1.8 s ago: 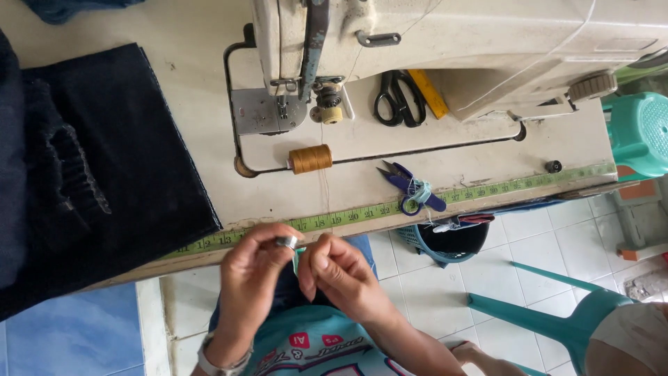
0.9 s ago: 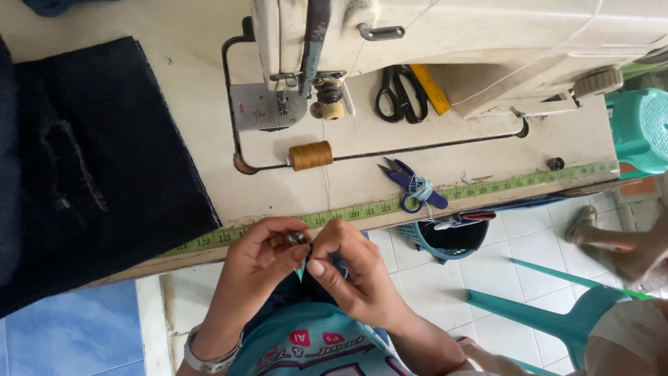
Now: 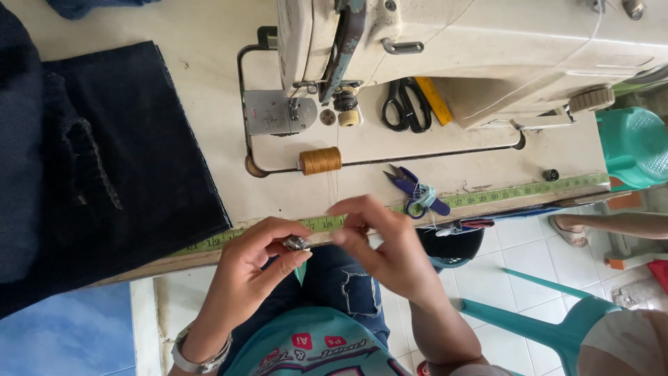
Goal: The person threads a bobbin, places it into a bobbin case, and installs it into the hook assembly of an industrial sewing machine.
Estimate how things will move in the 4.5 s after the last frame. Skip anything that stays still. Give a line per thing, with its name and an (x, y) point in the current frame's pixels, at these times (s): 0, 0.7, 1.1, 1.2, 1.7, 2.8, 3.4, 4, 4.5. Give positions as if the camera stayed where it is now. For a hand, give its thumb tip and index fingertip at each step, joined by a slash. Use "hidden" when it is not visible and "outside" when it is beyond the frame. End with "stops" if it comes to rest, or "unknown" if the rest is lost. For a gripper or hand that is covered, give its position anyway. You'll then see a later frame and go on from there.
metal bobbin case with bobbin: (295, 243) (289, 243) (298, 251) (300, 253) (305, 253) (322, 269) (328, 289) (201, 324) (237, 170)
purple thread snips: (416, 192) (416, 192) (416, 192) (416, 192) (416, 192) (416, 192) (416, 192) (416, 192) (431, 188)
left hand: (307, 257)/(311, 236) (300, 253)/(302, 232) (298, 256)/(304, 241) (301, 258)/(305, 245) (305, 257)/(307, 245) (316, 282)/(332, 256) (324, 303)/(339, 274) (194, 334)/(210, 298) (216, 188)/(240, 145)
right hand: (333, 239)/(331, 216) (348, 246)/(344, 259) (317, 255)/(324, 254) (318, 253)/(327, 257) (314, 272)/(317, 276) (340, 225)/(342, 234) (340, 210)/(345, 221) (344, 264)/(340, 253) (413, 192)/(427, 174)

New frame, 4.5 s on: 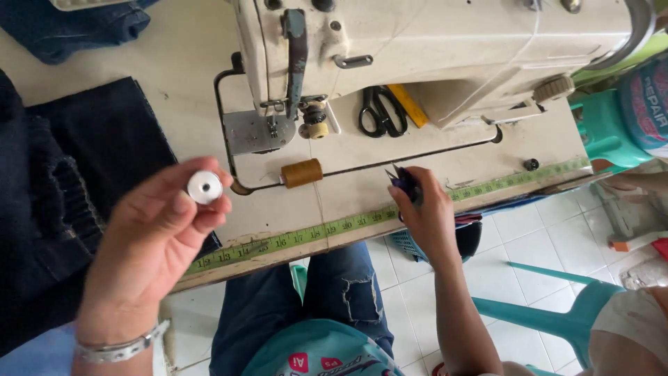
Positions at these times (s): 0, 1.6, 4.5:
metal bobbin case with bobbin: (205, 188) (209, 311) hidden
golden-brown thread spool: (302, 173) (302, 173) (328, 149)
purple thread snips: (407, 188) (398, 199) (398, 199)
left hand: (184, 206)/(207, 164) (200, 321)/(207, 300) unknown
right hand: (390, 194)/(402, 175) (305, 273)/(308, 279) (325, 169)/(337, 145)

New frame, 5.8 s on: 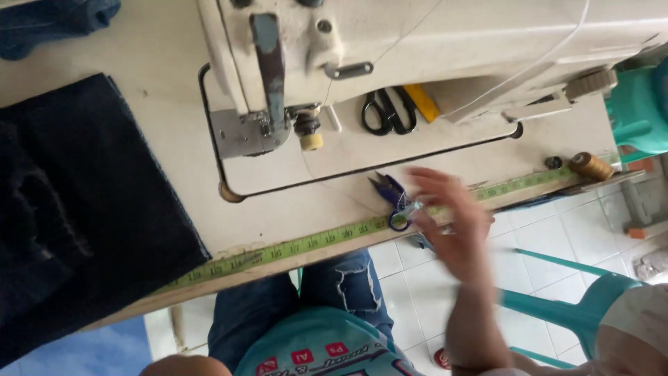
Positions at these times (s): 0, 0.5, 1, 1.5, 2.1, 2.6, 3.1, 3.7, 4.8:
thin needle thread: (311, 178) (346, 224) (403, 275) (409, 318) (355, 236) (361, 226) (357, 205) (287, 110) (287, 101)
right hand: (409, 210)/(413, 185) (398, 299)/(390, 302) (570, 349)/(578, 365) (451, 362)/(424, 334) outside (634, 166)/(596, 143) (380, 221)/(371, 215) (347, 94)/(328, 97) (329, 76)/(312, 78)

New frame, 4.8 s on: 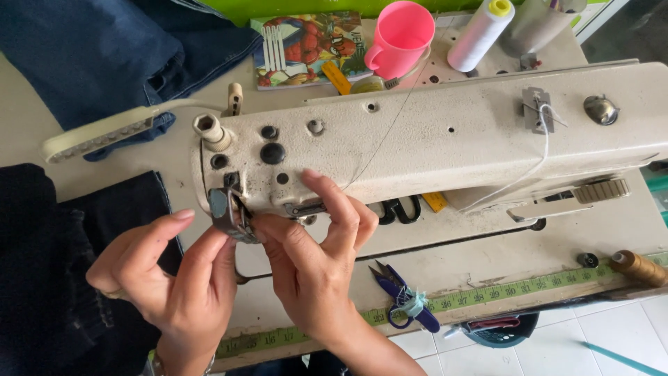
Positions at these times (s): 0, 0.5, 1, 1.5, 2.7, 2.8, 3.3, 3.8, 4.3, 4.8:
thin needle thread: (242, 232) (206, 251) (243, 319) (226, 302) outside outside (272, 364) outside (237, 235) (256, 233)
left hand: (230, 238)/(228, 222) (152, 297)/(156, 289) (220, 361)/(232, 359) (206, 346)/(216, 344) outside outside outside outside (224, 233)/(225, 232) (252, 234)/(252, 232)
right hand: (267, 223)/(256, 221) (270, 253)/(269, 239) (257, 333)/(248, 313) (239, 254)/(228, 261) outside outside (279, 338)/(276, 332) outside (314, 352)/(316, 354) (315, 326)/(315, 328)

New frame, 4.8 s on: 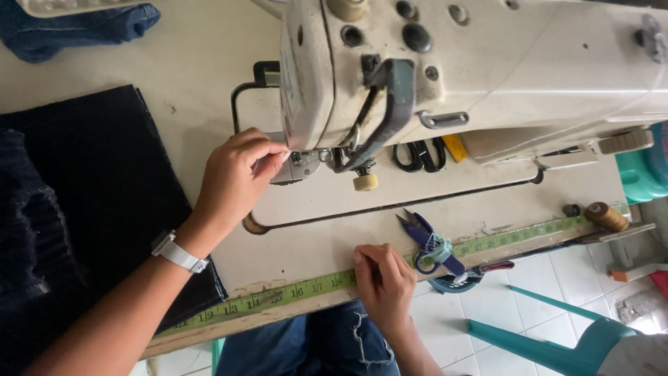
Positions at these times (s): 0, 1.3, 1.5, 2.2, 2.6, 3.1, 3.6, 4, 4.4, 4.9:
right hand: (361, 253)/(360, 255) (356, 248)/(353, 250) (354, 248)/(353, 250) (356, 249)/(353, 251) (355, 249)/(353, 251) (351, 231)/(349, 232) (334, 226)/(332, 225) (316, 162)/(321, 161) (320, 147)/(324, 149) (301, 154)/(314, 152)

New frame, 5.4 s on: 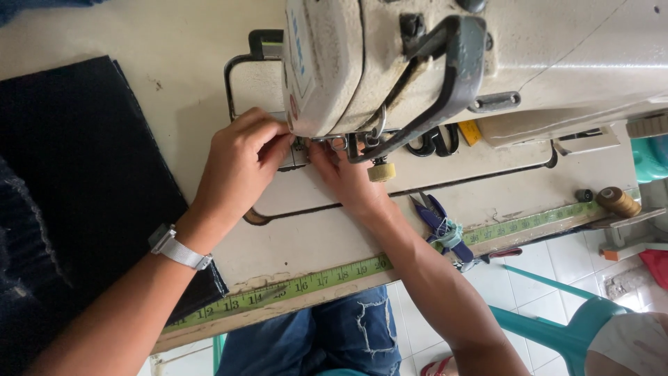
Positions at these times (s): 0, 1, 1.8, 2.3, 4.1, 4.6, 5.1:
dark navy jeans: (71, 193) (71, 193) (71, 193) (71, 193) hidden hidden outside
blue jeans: (37, 6) (37, 6) (37, 6) (37, 6) outside outside outside
thin needle thread: (297, 140) (313, 162) hidden hidden hidden hidden hidden
left hand: (289, 134)/(291, 133) (276, 166)/(306, 160) (291, 351)/(302, 372) unknown
right hand: (317, 152)/(306, 139) (318, 174)/(320, 168) (354, 58)/(367, 56) (349, 72)/(369, 69) (85, 99)/(90, 67) (104, 338)/(125, 297) outside

